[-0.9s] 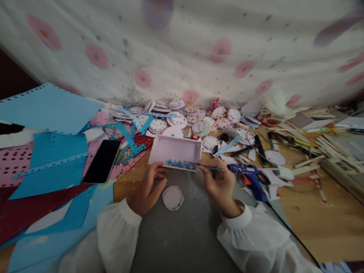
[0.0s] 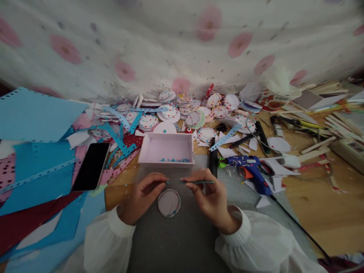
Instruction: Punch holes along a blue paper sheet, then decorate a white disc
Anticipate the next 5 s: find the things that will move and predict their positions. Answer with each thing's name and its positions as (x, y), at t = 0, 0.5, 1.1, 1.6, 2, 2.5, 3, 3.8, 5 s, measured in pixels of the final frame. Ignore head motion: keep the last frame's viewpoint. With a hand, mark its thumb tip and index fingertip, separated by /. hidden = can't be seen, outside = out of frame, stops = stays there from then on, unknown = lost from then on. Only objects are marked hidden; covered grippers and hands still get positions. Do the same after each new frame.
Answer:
teal tweezers: (199, 182) (195, 182) (203, 180) (172, 245) (141, 263) (140, 249) (159, 219) (158, 215) (158, 219)
blue hot glue gun: (251, 169) (251, 169) (251, 169) (251, 169) (251, 169) (260, 166) (209, 163) (205, 170) (245, 162)
left hand: (164, 183)/(167, 182) (164, 185)/(165, 186) (161, 182)/(164, 183) (166, 203)/(163, 221) (145, 224)/(142, 247) (148, 217)/(143, 241) (169, 200)/(161, 215) (168, 197)/(162, 216) (164, 196)/(160, 211)
right hand: (187, 182)/(187, 184) (184, 183)/(184, 184) (192, 179)/(191, 182) (176, 241)/(164, 236) (254, 184)/(273, 178) (252, 175)/(269, 175) (205, 174)/(218, 166) (205, 179)/(210, 171) (236, 180)/(243, 172)

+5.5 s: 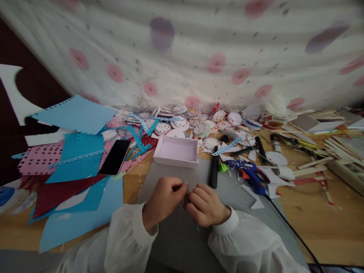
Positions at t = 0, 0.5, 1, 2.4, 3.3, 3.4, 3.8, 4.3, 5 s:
teal tweezers: (186, 191) (204, 185) (198, 185) (194, 188) (220, 168) (218, 164) (194, 157) (188, 155) (196, 173)
left hand: (189, 183)/(179, 199) (176, 207)/(179, 180) (177, 203)/(176, 181) (177, 202)/(177, 182) (164, 172)/(167, 160) (165, 173)/(167, 162) (166, 176)/(167, 168) (166, 175)/(167, 165) (171, 177)/(174, 175)
right hand: (188, 197)/(190, 210) (198, 181)/(202, 185) (192, 182)/(194, 185) (190, 187)/(191, 188) (208, 167)/(207, 164) (207, 165)/(205, 161) (192, 156)/(188, 158) (186, 154)/(181, 155) (188, 172)/(187, 173)

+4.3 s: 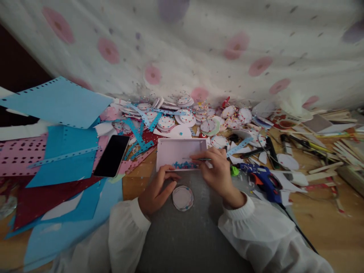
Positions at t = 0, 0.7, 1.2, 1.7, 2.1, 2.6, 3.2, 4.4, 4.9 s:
teal tweezers: (200, 159) (211, 182) (209, 182) (204, 186) (172, 198) (167, 191) (166, 198) (168, 200) (168, 201)
blue hot glue gun: (262, 176) (262, 176) (262, 176) (262, 176) (262, 176) (260, 174) (235, 160) (213, 171) (213, 171)
left hand: (173, 181)/(174, 169) (179, 182)/(182, 180) (180, 181)/(180, 182) (179, 179)/(182, 184) (172, 175)/(172, 185) (175, 176)/(169, 188) (176, 180)/(173, 192) (179, 183)/(174, 196) (179, 183)/(174, 197)
right hand: (198, 157)/(193, 159) (201, 180)/(201, 181) (200, 181)/(200, 182) (204, 186)/(198, 188) (181, 200)/(172, 199) (253, 179)/(269, 180) (228, 172)/(239, 165) (214, 180)/(218, 177) (214, 180)/(218, 178)

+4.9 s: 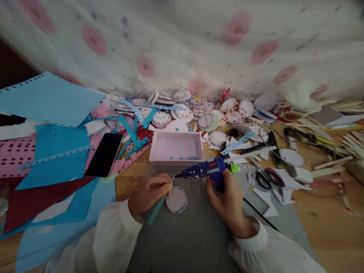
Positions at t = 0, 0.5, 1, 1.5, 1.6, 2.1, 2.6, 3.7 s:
teal tweezers: (159, 204) (161, 203) (176, 207) (229, 186) (224, 180) (211, 176) (204, 179) (224, 177)
blue hot glue gun: (209, 170) (259, 166) (264, 175) stops
white decorated disc: (177, 200) (177, 200) (177, 200) (177, 200) (177, 200) (185, 192) (184, 192) (185, 196)
left hand: (172, 185)/(167, 199) (172, 184)/(168, 198) (181, 181)/(179, 193) (192, 207)/(187, 180) (186, 224)/(179, 180) (183, 205)/(187, 180) (185, 206)/(186, 180) (146, 172)/(146, 158)
right hand: (210, 180)/(214, 178) (247, 175)/(266, 168) (216, 203)/(215, 195) (220, 182)/(218, 185) (217, 179)/(217, 182) (205, 176)/(206, 177) (201, 179)/(199, 181) (214, 175)/(214, 176)

